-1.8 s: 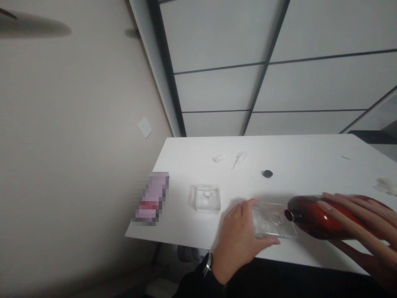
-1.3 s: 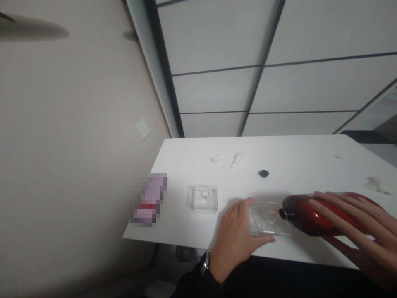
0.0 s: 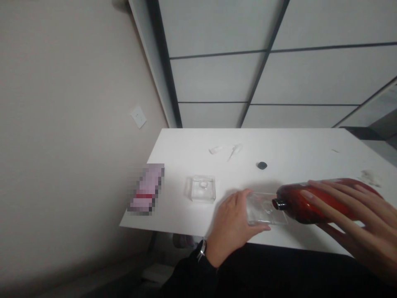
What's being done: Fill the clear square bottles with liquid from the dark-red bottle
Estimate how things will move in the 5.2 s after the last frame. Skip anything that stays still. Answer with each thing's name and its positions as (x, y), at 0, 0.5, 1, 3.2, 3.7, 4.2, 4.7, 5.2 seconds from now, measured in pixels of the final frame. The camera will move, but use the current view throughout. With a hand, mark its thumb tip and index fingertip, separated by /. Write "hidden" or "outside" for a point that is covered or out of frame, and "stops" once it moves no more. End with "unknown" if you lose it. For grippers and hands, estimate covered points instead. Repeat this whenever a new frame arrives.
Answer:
dark-red bottle: (321, 201) (323, 199) (327, 199) hidden hidden (304, 203) (319, 200) (319, 199)
left hand: (271, 233)/(255, 193) (267, 228)/(254, 192) (267, 229)/(255, 193) (281, 237)/(254, 195) (280, 237)/(254, 194) (269, 231)/(254, 192) (261, 222)/(254, 191) (263, 223)/(254, 191)

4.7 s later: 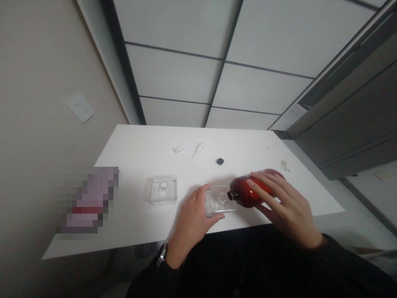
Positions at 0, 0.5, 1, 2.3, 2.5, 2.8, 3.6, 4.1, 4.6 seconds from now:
dark-red bottle: (256, 189) (256, 187) (256, 186) (261, 184) (262, 183) stops
right hand: (254, 194)/(250, 180) (258, 192)/(244, 182) (259, 191)/(243, 183) (263, 189)/(247, 180) (263, 189)/(247, 181) stops

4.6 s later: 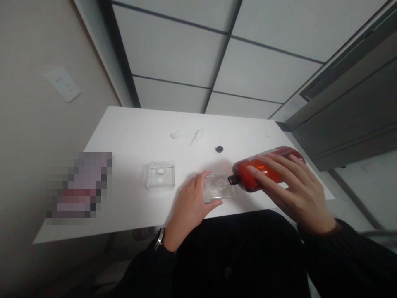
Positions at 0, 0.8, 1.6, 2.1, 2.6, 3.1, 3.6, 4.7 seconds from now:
dark-red bottle: (267, 169) (265, 177) (267, 189) (255, 187) (252, 177) (251, 169) (252, 163) (255, 161)
clear square bottle: (219, 187) (213, 179) (214, 182) stops
clear square bottle: (161, 175) (161, 175) (172, 179) (188, 180) stops
left hand: (217, 202)/(211, 175) (213, 189)/(205, 160) (170, 191)/(165, 165) (184, 191)/(177, 162) stops
right hand: (266, 176)/(250, 168) (252, 188)/(279, 162) (255, 198)/(277, 171) (247, 194)/(265, 169) (244, 183)/(254, 159) (245, 175)/(240, 158) (251, 170)/(236, 157) (252, 167)/(234, 156)

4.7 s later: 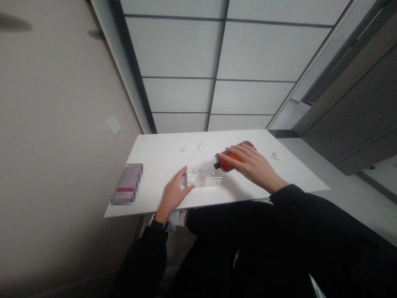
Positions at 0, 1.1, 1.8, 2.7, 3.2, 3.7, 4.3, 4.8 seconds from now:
dark-red bottle: (235, 156) (234, 156) (233, 154) (231, 164) (234, 166) (222, 161) stops
clear square bottle: (213, 175) (213, 175) (213, 175) (213, 175) (214, 175) (206, 168) (202, 165) (202, 165)
clear square bottle: (195, 176) (196, 176) (196, 176) (194, 177) (199, 174) (191, 169) (185, 168) (185, 168)
black bottle cap: (217, 156) (217, 156) (217, 156) (217, 156) (217, 156) hidden hidden (235, 138)
left hand: (192, 185)/(187, 167) (192, 185)/(187, 167) (193, 185)/(187, 167) (191, 184)/(183, 164) (207, 182)/(207, 162) (199, 173)/(199, 158) (171, 140)/(170, 137) (179, 146)/(177, 142)
right hand: (235, 161)/(221, 155) (233, 161)/(218, 155) (233, 159)/(216, 156) (233, 169)/(225, 155) (227, 171)/(238, 152) (216, 167)/(220, 153) (218, 157)/(216, 148) (233, 139)/(233, 134)

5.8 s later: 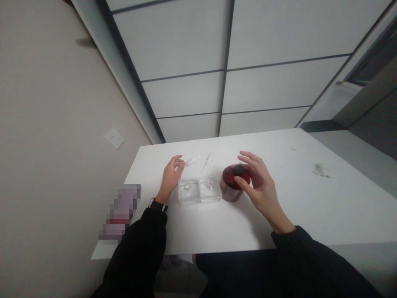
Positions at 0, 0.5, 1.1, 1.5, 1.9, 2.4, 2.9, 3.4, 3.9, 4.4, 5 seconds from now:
white spray pump with tube: (190, 161) (190, 161) (183, 159) (169, 180) (185, 184) stops
white spray pump with tube: (207, 161) (207, 161) (207, 161) (207, 161) (207, 161) (207, 161) (207, 161) (220, 148) (218, 168) (215, 169) (209, 183)
left hand: (183, 163)/(183, 157) (184, 163)/(183, 157) (179, 161)/(177, 159) (165, 181)/(168, 174) (181, 186)/(187, 182) (195, 190)/(181, 178) (193, 195)/(186, 180) (192, 192)/(192, 180) (191, 191)/(187, 178) (189, 189)/(191, 181) (188, 190)/(192, 182)
right hand: (234, 176)/(237, 163) (233, 177)/(238, 167) (237, 174)/(235, 171) (238, 173)/(234, 166) (237, 175)/(234, 168) (267, 167)/(248, 157) (217, 163)/(209, 154) (219, 150)/(218, 149) (221, 172)/(215, 169) (218, 172)/(211, 169) (214, 184)/(213, 182)

